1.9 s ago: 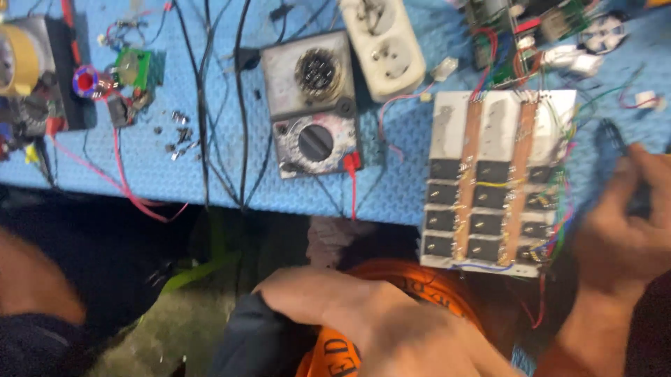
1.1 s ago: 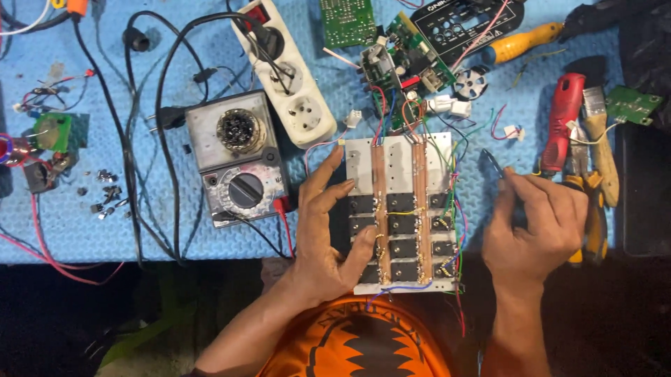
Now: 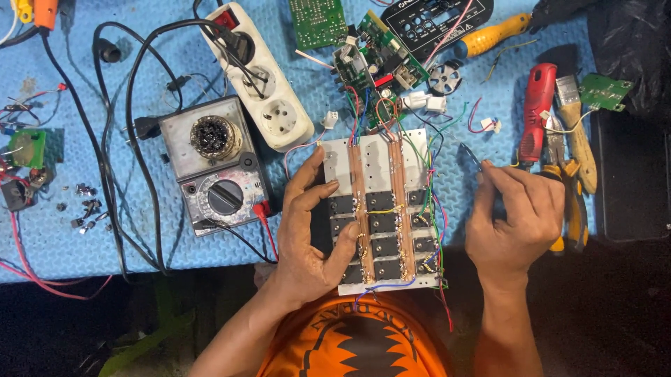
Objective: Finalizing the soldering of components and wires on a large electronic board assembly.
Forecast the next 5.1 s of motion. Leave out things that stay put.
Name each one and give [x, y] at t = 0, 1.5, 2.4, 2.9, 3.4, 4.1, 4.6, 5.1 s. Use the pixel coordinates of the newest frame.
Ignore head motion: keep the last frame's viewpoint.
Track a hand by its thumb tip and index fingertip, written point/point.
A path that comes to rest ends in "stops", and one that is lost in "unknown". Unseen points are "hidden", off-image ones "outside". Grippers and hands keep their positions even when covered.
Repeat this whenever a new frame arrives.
aluminium heatsink board with transistors and wires: [382, 213] [385, 207] [388, 204] [395, 206] [386, 207] [371, 209] [364, 208] [365, 206]
left hand: [351, 224]/[335, 185] [357, 140]/[345, 109] [355, 135]/[341, 122] [351, 190]/[352, 162] [372, 225]/[367, 181] [352, 243]/[349, 192] [347, 234]/[343, 191] [343, 234]/[344, 189]

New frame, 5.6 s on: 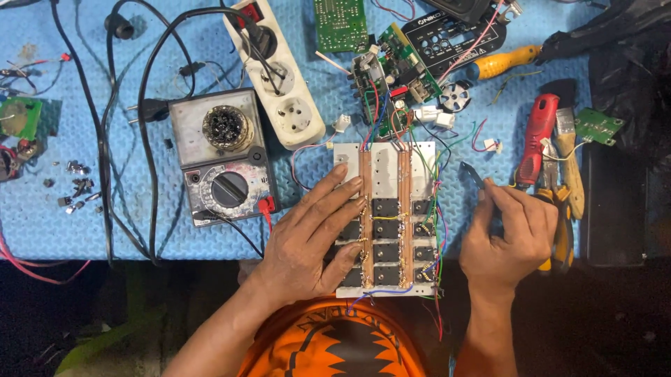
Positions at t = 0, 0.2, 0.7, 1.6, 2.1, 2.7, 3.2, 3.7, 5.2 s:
aluminium heatsink board with transistors and wires: [386, 219] [387, 219] [387, 218] [384, 217] [376, 213] [369, 203] [372, 192] [389, 213] [385, 222]
snap-off cutter blade: [479, 181] [479, 181] [479, 182] [479, 181] [479, 181] [495, 193] hidden hidden [473, 187]
left hand: [358, 245]/[363, 200] [359, 244]/[363, 200] [360, 244]/[363, 200] [357, 245]/[362, 200] [355, 244]/[358, 200] [355, 250]/[360, 202] [358, 220]/[360, 204] [384, 243]/[381, 227] [359, 262]/[361, 208]
right hand: [490, 187]/[487, 183] [490, 187]/[488, 183] [490, 186]/[488, 184] [489, 187]/[486, 184] [486, 186]/[484, 182] [491, 190]/[491, 186] [499, 206]/[498, 193] [470, 192]/[485, 183] [483, 192]/[483, 186]

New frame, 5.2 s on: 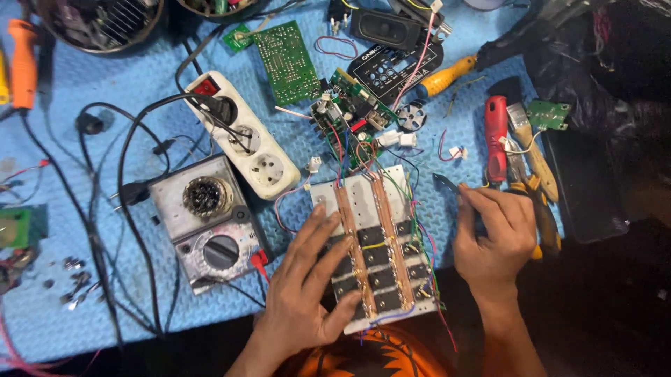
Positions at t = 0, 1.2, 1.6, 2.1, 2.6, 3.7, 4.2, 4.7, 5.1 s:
aluminium heatsink board with transistors and wires: [374, 247] [371, 250] [366, 260] [369, 264] [367, 255] [354, 253] stops
snap-off cutter blade: [454, 188] [468, 196] stops
left hand: [359, 293]/[348, 239] [378, 326]/[331, 285] [358, 331]/[329, 282] [341, 313]/[356, 270] [349, 265]/[361, 239] [273, 307]/[268, 298] [281, 287]/[275, 273] [279, 287]/[277, 273] [276, 286]/[274, 273]
right hand: [464, 193]/[462, 187] [443, 265]/[433, 241] [430, 306]/[427, 271] [400, 364]/[410, 326] outside/[370, 353] [434, 350]/[427, 331] [429, 337]/[420, 321] stops

